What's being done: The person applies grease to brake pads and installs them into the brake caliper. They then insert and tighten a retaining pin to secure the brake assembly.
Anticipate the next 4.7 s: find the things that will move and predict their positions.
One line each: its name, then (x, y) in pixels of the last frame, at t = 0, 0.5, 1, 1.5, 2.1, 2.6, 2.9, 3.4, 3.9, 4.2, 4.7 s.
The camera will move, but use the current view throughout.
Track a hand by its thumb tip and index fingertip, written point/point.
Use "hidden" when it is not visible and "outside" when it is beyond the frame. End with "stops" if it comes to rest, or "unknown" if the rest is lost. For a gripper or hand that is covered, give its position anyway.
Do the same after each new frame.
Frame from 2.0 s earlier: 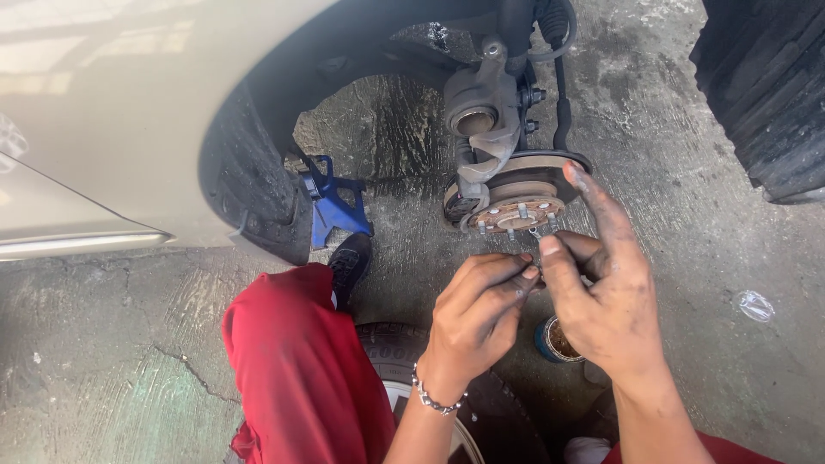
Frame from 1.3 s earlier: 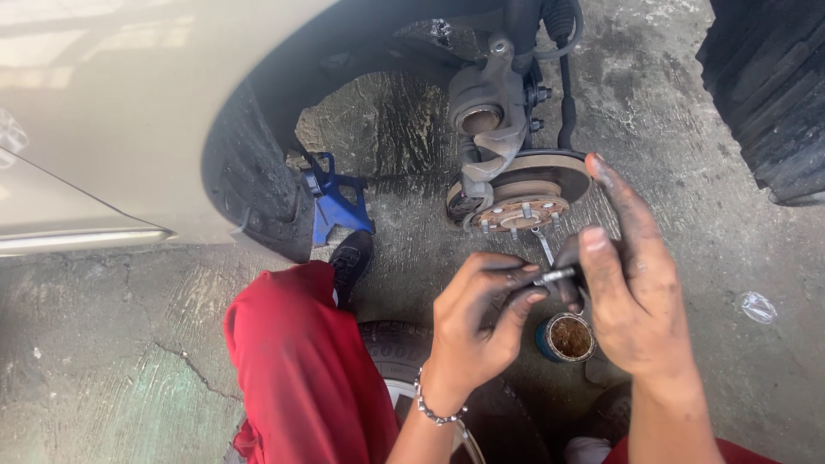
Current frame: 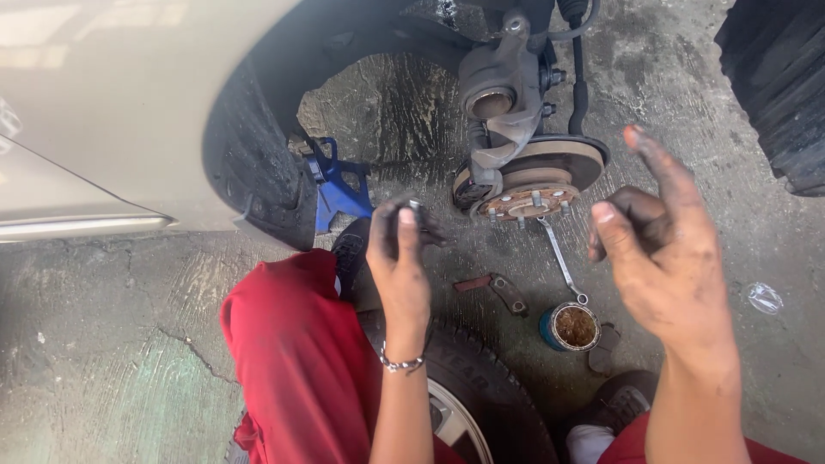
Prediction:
small metal caliper slide pin: (414, 206) (417, 225) (418, 237) (420, 245) (518, 256) (534, 265) (536, 265) (558, 258) (581, 262) (580, 264) (585, 269)
left hand: (415, 214)/(423, 203) (398, 180)/(393, 176) (444, 153)/(446, 160) (415, 246)/(421, 238) (520, 259)/(513, 260) (532, 267)/(528, 268) (536, 266)/(532, 268) (553, 264)/(552, 256) (561, 260)/(552, 257) (566, 262)/(553, 259) (580, 282)/(560, 265)
right hand: (598, 212)/(632, 138) (544, 228)/(553, 170) (570, 215)/(593, 161) (535, 310)/(559, 304) (543, 304)/(539, 313) (550, 298)/(545, 312) (556, 298)/(550, 311) (590, 265)/(592, 259) (588, 280)/(601, 246) (588, 283)/(599, 251) (604, 295)/(603, 259)

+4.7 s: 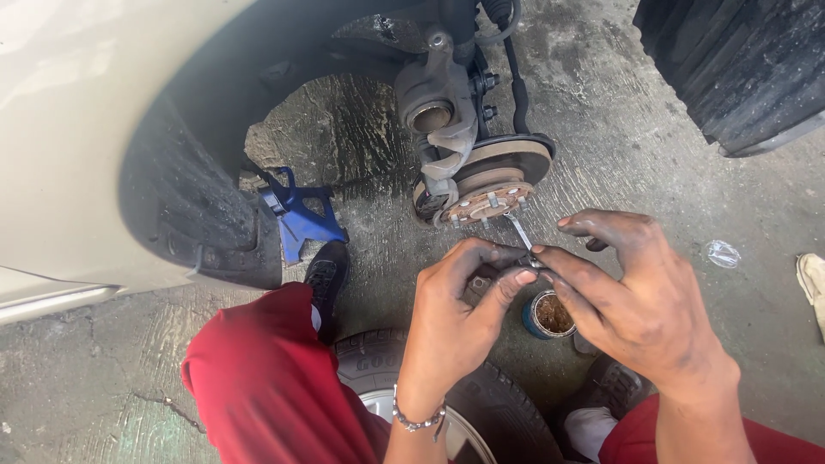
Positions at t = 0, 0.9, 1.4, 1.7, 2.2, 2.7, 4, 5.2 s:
small metal caliper slide pin: (534, 263) (531, 272) (536, 270) (536, 270) (545, 270) (531, 274) (549, 258) (534, 290)
left hand: (530, 276)/(512, 262) (519, 255)/(511, 269) (539, 284)/(521, 272) (525, 260)/(507, 277) (535, 276)/(520, 266) (524, 254)/(503, 286) (544, 287)/(524, 256) (521, 263)/(516, 312)
right hand: (555, 284)/(547, 252) (551, 286)/(551, 267) (553, 292)/(548, 261) (550, 288)/(553, 268) (556, 288)/(559, 249) (550, 286)/(546, 272) (558, 273)/(571, 244) (551, 299)/(546, 288)

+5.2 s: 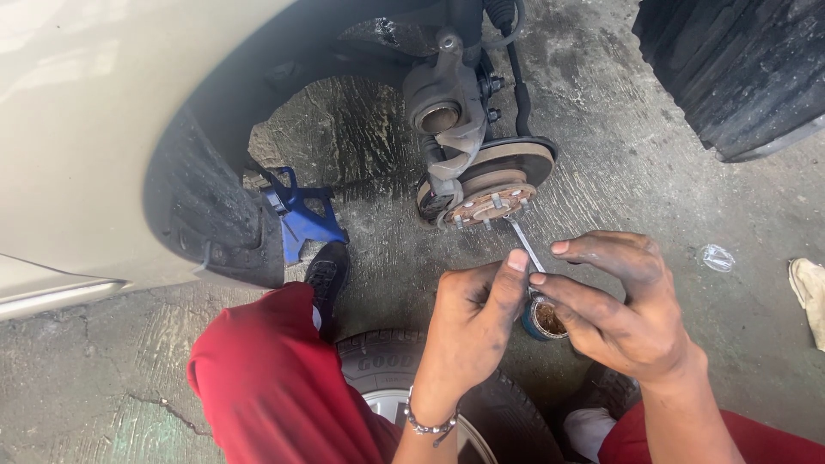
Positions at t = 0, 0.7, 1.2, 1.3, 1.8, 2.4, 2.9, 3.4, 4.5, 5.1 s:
small metal caliper slide pin: (532, 289) (554, 264) (570, 261) (563, 267) (563, 259) (560, 262) (561, 266) (547, 250) (501, 279) hidden
left hand: (520, 261)/(515, 310) (539, 281)/(525, 251) (554, 289)/(536, 248) (535, 277)/(529, 245) (547, 276)/(528, 252) (542, 276)/(532, 252) (544, 282)/(537, 255) (536, 270)/(529, 248) (504, 279)/(493, 276) (482, 303)/(478, 295)
right hand: (548, 298)/(544, 286) (562, 273)/(580, 246) (572, 276)/(582, 247) (564, 276)/(578, 247) (561, 274)/(578, 244) (558, 273)/(577, 248) (552, 276)/(578, 246) (558, 253)/(580, 227) (629, 236)/(631, 242) (582, 298)/(578, 309)

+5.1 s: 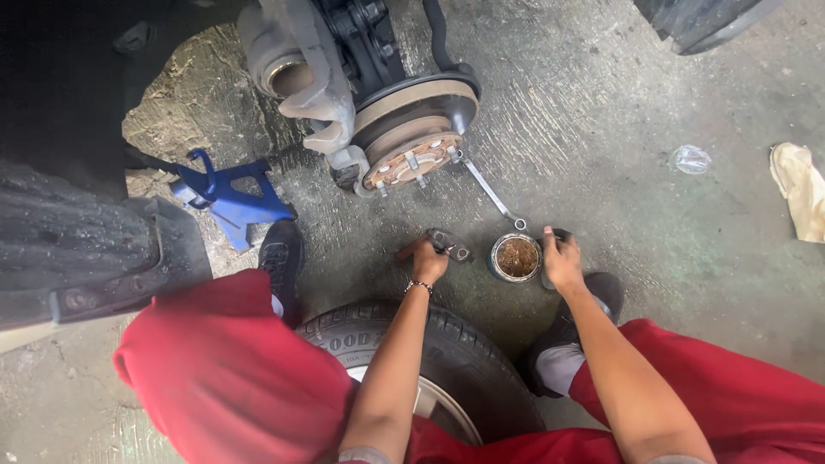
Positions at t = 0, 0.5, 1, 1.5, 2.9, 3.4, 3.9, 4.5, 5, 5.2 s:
grey metal brake caliper: (300, 77) (300, 77) (300, 77) (300, 77) (360, 104) (275, 131) (328, 154) (301, 164) (285, 165) (276, 167)
left hand: (447, 249)/(442, 241) (454, 252)/(447, 243) (458, 252)/(448, 241) (455, 253)/(448, 247) (281, 25)/outside (154, 123)/(208, 94) (239, 160)/(262, 149) (236, 160)/(265, 148) (231, 155)/(260, 143) (228, 149)/(263, 143)
right hand: (546, 231)/(546, 241) (560, 224)/(547, 241) (554, 228)/(548, 238) (554, 228)/(554, 243) (339, 154)/(372, 70) (185, 244)/(201, 125) (331, 235)/(324, 208) (303, 244)/(316, 218) (256, 257)/(296, 214) (259, 251)/(293, 213)

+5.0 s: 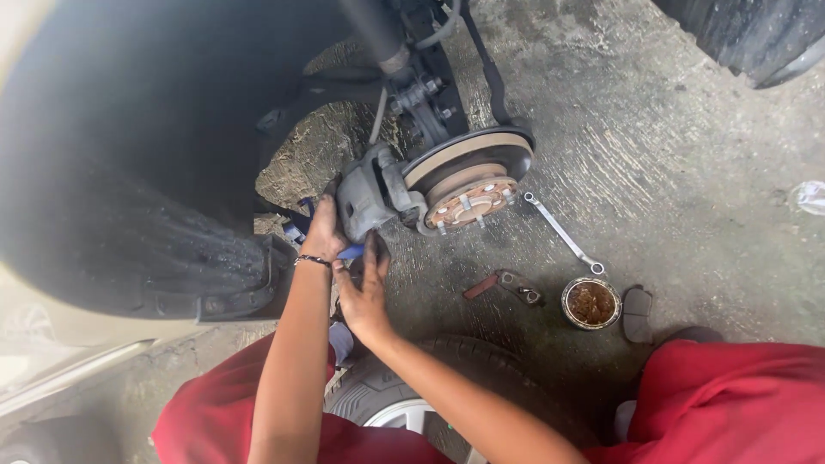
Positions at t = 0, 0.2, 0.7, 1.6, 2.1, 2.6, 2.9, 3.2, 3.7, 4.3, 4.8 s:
grey metal brake caliper: (370, 193) (360, 196) (362, 199) (371, 207) (383, 209) (390, 209) (391, 210) (396, 209) (387, 212) (389, 209) (380, 215)
left hand: (329, 185)/(351, 175) (327, 180)/(354, 175) (326, 183)/(353, 185) (316, 191)/(345, 194) (335, 194)/(340, 200) (337, 198)/(349, 197) (340, 199)/(349, 197) (342, 198)/(353, 199) (340, 196)/(350, 200) (341, 197)/(351, 196) (329, 208)/(362, 205)
right hand: (337, 266)/(372, 233) (340, 261)/(369, 232) (377, 224)/(376, 219) (373, 234)/(393, 236) (376, 232)/(374, 227) (375, 236)/(384, 233) (374, 237)/(386, 234) (379, 236)/(398, 237) (378, 237)/(389, 231) (376, 237)/(389, 231) (361, 261)/(375, 250)

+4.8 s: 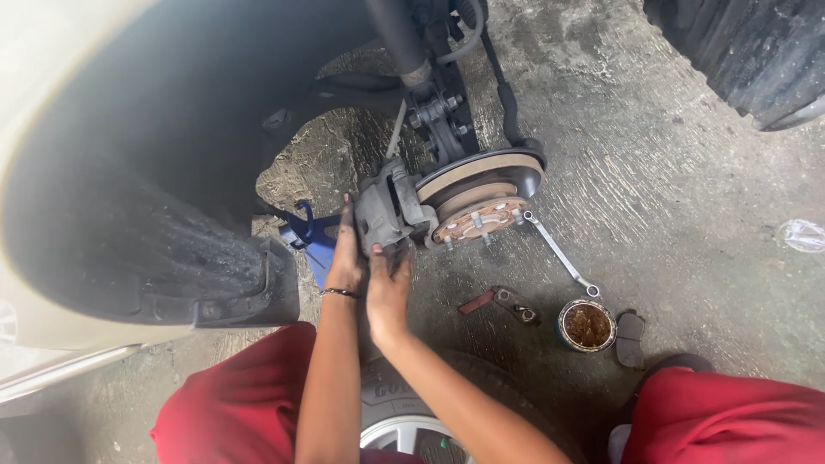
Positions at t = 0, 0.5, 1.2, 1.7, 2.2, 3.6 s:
grey metal brake caliper: (385, 210) (389, 202) (403, 195) (405, 198) (402, 198) (382, 174)
left hand: (345, 198)/(374, 197) (382, 240)/(369, 223) (409, 231)/(425, 223) (394, 221)/(409, 216) (355, 191)/(391, 189) (363, 158)/(347, 151)
right hand: (379, 247)/(389, 239) (380, 244)/(400, 228) (395, 229)/(400, 223) (403, 224)/(399, 225) (405, 219)/(410, 212) (419, 198)/(407, 192)

